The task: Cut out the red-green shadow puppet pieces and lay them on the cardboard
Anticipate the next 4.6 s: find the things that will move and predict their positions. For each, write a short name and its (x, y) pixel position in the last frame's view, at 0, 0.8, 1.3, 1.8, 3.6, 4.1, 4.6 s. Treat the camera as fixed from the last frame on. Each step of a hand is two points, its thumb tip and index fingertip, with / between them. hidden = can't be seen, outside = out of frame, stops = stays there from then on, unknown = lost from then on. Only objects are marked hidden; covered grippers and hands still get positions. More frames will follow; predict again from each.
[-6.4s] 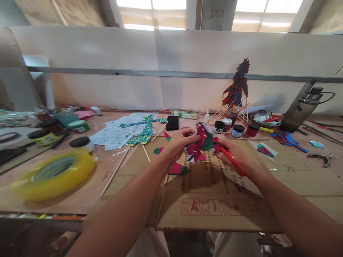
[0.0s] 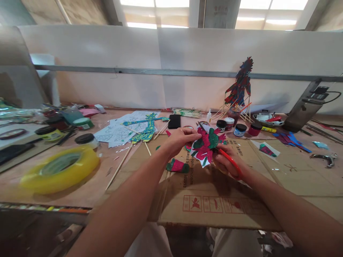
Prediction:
red-green shadow puppet piece: (207, 145) (204, 145) (203, 145) (201, 145) (199, 146) (204, 146) (207, 147)
right hand: (211, 156)/(213, 155) (211, 157)/(219, 161) (211, 158)/(219, 161) (212, 157)/(208, 153) unknown

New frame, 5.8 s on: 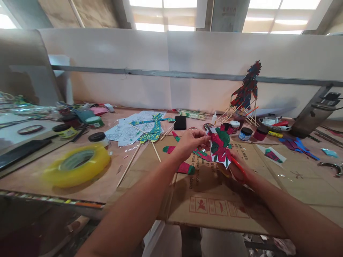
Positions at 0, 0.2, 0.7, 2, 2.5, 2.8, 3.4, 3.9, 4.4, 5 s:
red-green shadow puppet piece: (220, 146) (220, 146) (221, 147) (214, 149) (214, 168) (215, 156) (211, 144) (205, 141) (201, 139) (200, 138)
red and yellow handled scissors: (231, 158) (232, 159) (232, 158) (231, 144) (229, 148) (232, 146) (238, 141) (235, 142) (224, 148) (222, 148)
left hand: (215, 136)/(208, 142) (216, 136)/(208, 143) (215, 137)/(208, 142) (212, 140)/(204, 139) (220, 160)/(218, 156) (215, 153)/(213, 144) (207, 137)/(209, 139) (213, 140)/(213, 139) (210, 136)/(209, 135) (207, 136)/(206, 134)

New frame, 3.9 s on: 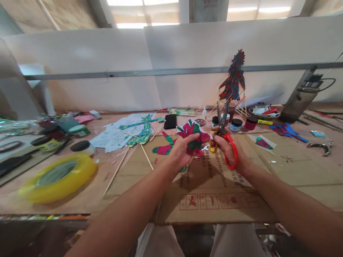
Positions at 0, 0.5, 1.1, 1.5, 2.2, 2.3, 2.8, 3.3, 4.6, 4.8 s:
red-green shadow puppet piece: (193, 137) (189, 135) (187, 134) (188, 134) (187, 133) (187, 133) (185, 131) (182, 129) stops
red and yellow handled scissors: (222, 134) (212, 141) (211, 141) (211, 141) (211, 141) (211, 141) (211, 140) (209, 141) stops
left hand: (201, 135)/(200, 134) (197, 131)/(196, 130) (195, 131)/(193, 130) (196, 131)/(192, 130) (195, 129)/(195, 131) (195, 129)/(195, 130) (194, 127)/(193, 128) (192, 129)/(189, 128) stops
right hand: (211, 137)/(212, 134) (202, 145)/(198, 139) (202, 146)/(199, 143) (203, 145)/(200, 142) (203, 145)/(200, 142) (203, 145)/(200, 142) (203, 144)/(207, 148) (202, 147)/(208, 151) (202, 149)/(210, 154) (202, 149)/(209, 154)

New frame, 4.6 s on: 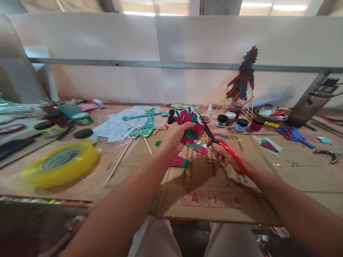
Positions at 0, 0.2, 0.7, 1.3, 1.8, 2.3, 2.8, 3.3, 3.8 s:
red-green shadow puppet piece: (188, 124) (188, 124) (188, 122) (188, 121) (189, 122) (189, 122) (189, 123) (195, 127) (206, 130)
red and yellow handled scissors: (214, 141) (214, 141) (214, 141) (213, 141) (214, 141) (214, 141) (214, 140) (219, 138) (223, 136)

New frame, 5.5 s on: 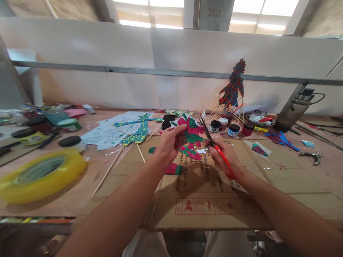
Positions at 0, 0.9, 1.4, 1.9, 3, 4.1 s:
red-green shadow puppet piece: (190, 130) (187, 136) (179, 135) hidden (173, 131) (179, 133)
red and yellow handled scissors: (213, 144) (229, 134) (233, 139) (235, 142) (238, 147) (238, 147)
small white paper scrap: (202, 151) (202, 151) (202, 151) (202, 151) (209, 160) hidden
left hand: (189, 126)/(184, 127) (187, 134)/(185, 133) (179, 133)/(178, 132) unknown
right hand: (206, 148)/(207, 151) (222, 133)/(221, 140) unknown

